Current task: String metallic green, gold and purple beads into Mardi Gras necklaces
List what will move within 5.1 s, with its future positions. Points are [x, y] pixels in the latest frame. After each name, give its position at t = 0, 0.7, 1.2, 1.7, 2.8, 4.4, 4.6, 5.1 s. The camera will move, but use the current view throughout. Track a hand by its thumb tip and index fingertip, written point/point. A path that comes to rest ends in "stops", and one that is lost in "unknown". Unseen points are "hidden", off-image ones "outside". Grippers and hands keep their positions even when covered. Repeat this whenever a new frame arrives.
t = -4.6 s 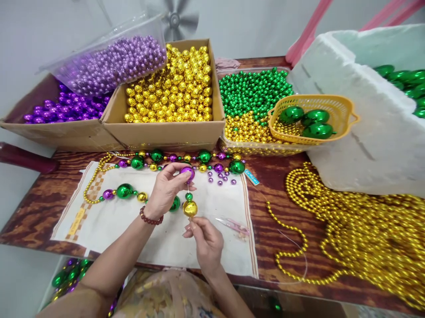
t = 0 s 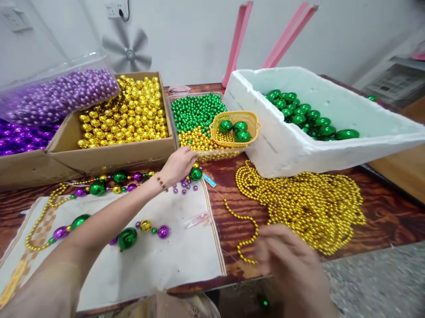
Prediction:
needle with thread: hidden [205, 210] [202, 207] [196, 209] [211, 214] [206, 216] [205, 215] [191, 216]
small gold bead: hidden hidden [191, 176] [185, 179] [212, 225] [204, 227] [203, 228] [194, 233]
jumbo green bead: [226, 126] [226, 126] [226, 126] [226, 126] [226, 126] [196, 136] [179, 181] [173, 188]
left hand: [196, 158]/[196, 160] [205, 142]/[208, 141] [192, 175]/[195, 173] [185, 178]/[189, 174] [204, 207]/[201, 201] [180, 133]/[197, 129] [183, 182]/[185, 174] [175, 192]/[175, 179]
right hand: [247, 233]/[242, 232] [207, 229]/[202, 230] [207, 227]/[200, 223] [205, 232]/[197, 227] [212, 236]/[208, 231] [203, 235]/[202, 233] [202, 235]/[200, 235] [195, 241]/[192, 241]

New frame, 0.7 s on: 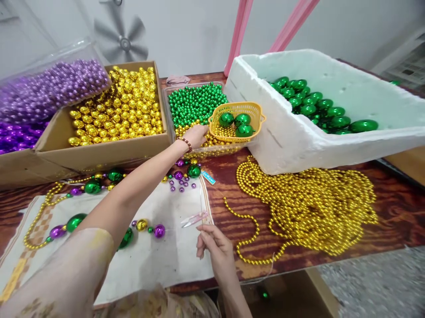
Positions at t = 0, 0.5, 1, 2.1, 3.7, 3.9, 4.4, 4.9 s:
needle with thread: [202, 210] [198, 208] [191, 210] [208, 214] [204, 215] [202, 215] [188, 216] [176, 220]
small gold bead: hidden [186, 175] [179, 178] [209, 226] [202, 227] [200, 228] [190, 233] [180, 238]
jumbo green bead: [226, 119] [226, 119] [226, 119] [226, 119] [192, 132] [174, 180] [167, 188] [163, 185]
left hand: [203, 137]/[206, 136] [186, 174]/[191, 172] [179, 178]/[183, 173] [202, 205]/[200, 200] [173, 128]/[193, 123] [177, 181]/[180, 173] [169, 193]/[169, 178] [157, 177]/[165, 175]
right hand: [204, 231]/[198, 231] [203, 229]/[195, 225] [200, 234]/[193, 229] [209, 238]/[205, 232] [200, 235]/[199, 234] [199, 236]/[197, 236] [191, 242]/[188, 242] [183, 247]/[178, 247]

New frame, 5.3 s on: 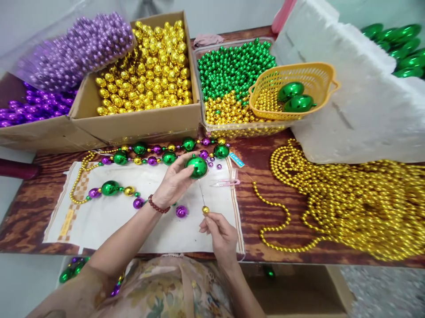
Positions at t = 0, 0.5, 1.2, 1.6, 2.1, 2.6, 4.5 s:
needle with thread: [203, 195] [204, 196] [218, 186] [209, 185] [205, 184] [228, 193] hidden
small gold bead: [206, 209] [206, 202] [221, 214] [216, 214] [213, 213] [191, 210] hidden
jumbo green bead: [197, 167] [203, 181] [222, 200] [214, 199] [210, 199] [205, 202] [208, 219]
small lilac bead: hidden hidden hidden [202, 167] [200, 168] hidden [217, 214]
left hand: [195, 165]/[197, 155] [203, 185]/[203, 168] [208, 170]/[208, 171] [204, 164]/[207, 163] [201, 169]/[204, 164] [225, 186]/[225, 191] [220, 195]/[219, 195]
right hand: [208, 217]/[204, 218] [206, 210]/[203, 207] [221, 217]/[217, 220] [219, 219]/[214, 221] [216, 218]/[211, 221] [223, 206]/[218, 202] [306, 244]/[293, 232]

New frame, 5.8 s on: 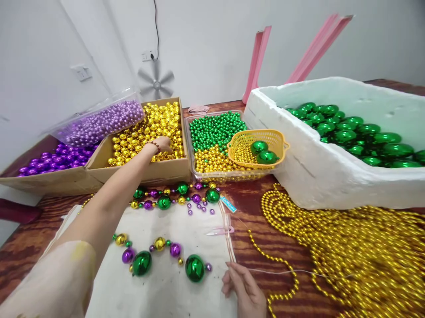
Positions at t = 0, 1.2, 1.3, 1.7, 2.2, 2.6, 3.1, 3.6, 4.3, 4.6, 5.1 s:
needle with thread: [228, 245] [212, 247] [212, 245] [210, 240] [213, 241] [225, 231] [221, 233] [218, 234] [221, 231] [219, 233] [219, 234]
large gold bead: hidden [199, 207] [201, 210] [201, 212] [213, 230] [225, 248] [223, 250] stops
left hand: [177, 146]/[173, 145] [197, 204]/[201, 200] [200, 208]/[203, 201] [198, 210]/[203, 202] [214, 231]/[215, 223] [221, 165]/[224, 165] [217, 141]/[215, 138] [214, 133]/[213, 136] [206, 222]/[203, 223] [200, 216]/[200, 218] [203, 214]/[205, 216]
right hand: [231, 268]/[226, 266] [218, 269]/[211, 263] [217, 266]/[210, 261] [215, 259]/[207, 254] [214, 253]/[208, 244] [225, 259]/[219, 263] unknown

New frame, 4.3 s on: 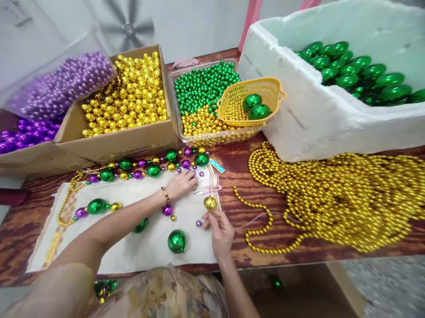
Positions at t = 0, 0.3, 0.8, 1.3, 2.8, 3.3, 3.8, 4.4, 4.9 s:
needle with thread: [210, 189] [208, 190] [208, 191] [194, 200] hidden hidden hidden [182, 190] [181, 192]
large gold bead: [210, 203] [209, 206] [209, 205] [200, 212] hidden hidden hidden [188, 206] [187, 207]
small green bead: hidden hidden hidden [174, 175] hidden hidden hidden [183, 194] [182, 195]
large purple bead: hidden hidden hidden hidden hidden hidden [83, 130] [157, 160] [162, 162]
left hand: [197, 184]/[194, 185] [190, 179]/[191, 180] [194, 177]/[195, 178] [173, 172]/[177, 171] [31, 120]/[39, 121] [52, 131]/[49, 131] [69, 124]/[77, 122] [153, 153]/[159, 158] [157, 156]/[161, 160]
right hand: [211, 214]/[208, 215] [210, 217]/[206, 217] [210, 217]/[208, 217] [206, 226]/[200, 223] unknown

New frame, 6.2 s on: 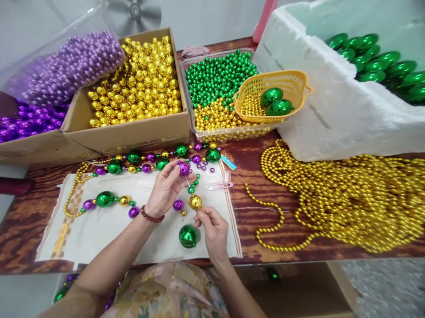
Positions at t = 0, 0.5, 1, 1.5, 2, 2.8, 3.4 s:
needle with thread: [189, 184] [194, 194] [214, 189] [219, 188] [210, 184] [203, 188] [224, 188]
large gold bead: [195, 202] [196, 200] [214, 197] [220, 196] [215, 196] [206, 199] [196, 206]
small green bead: [191, 190] [193, 189] [214, 189] [219, 187] [210, 184] [202, 186] [203, 195]
large purple bead: [184, 169] [192, 180] [214, 179] [217, 177] [207, 173] [198, 175] [210, 188]
small gold bead: hidden hidden hidden hidden [197, 150] [191, 157] hidden
left hand: [182, 167]/[184, 162] [192, 178]/[194, 171] [214, 139]/[218, 136] [231, 113]/[233, 112] [197, 148]/[200, 147] [190, 158]/[192, 153] [221, 172]/[222, 176]
right hand: [200, 211]/[198, 216] [198, 207]/[198, 211] [215, 202]/[211, 206] [223, 202]/[219, 208] [221, 206]/[218, 211] [211, 208]/[209, 213] [223, 193]/[220, 193]

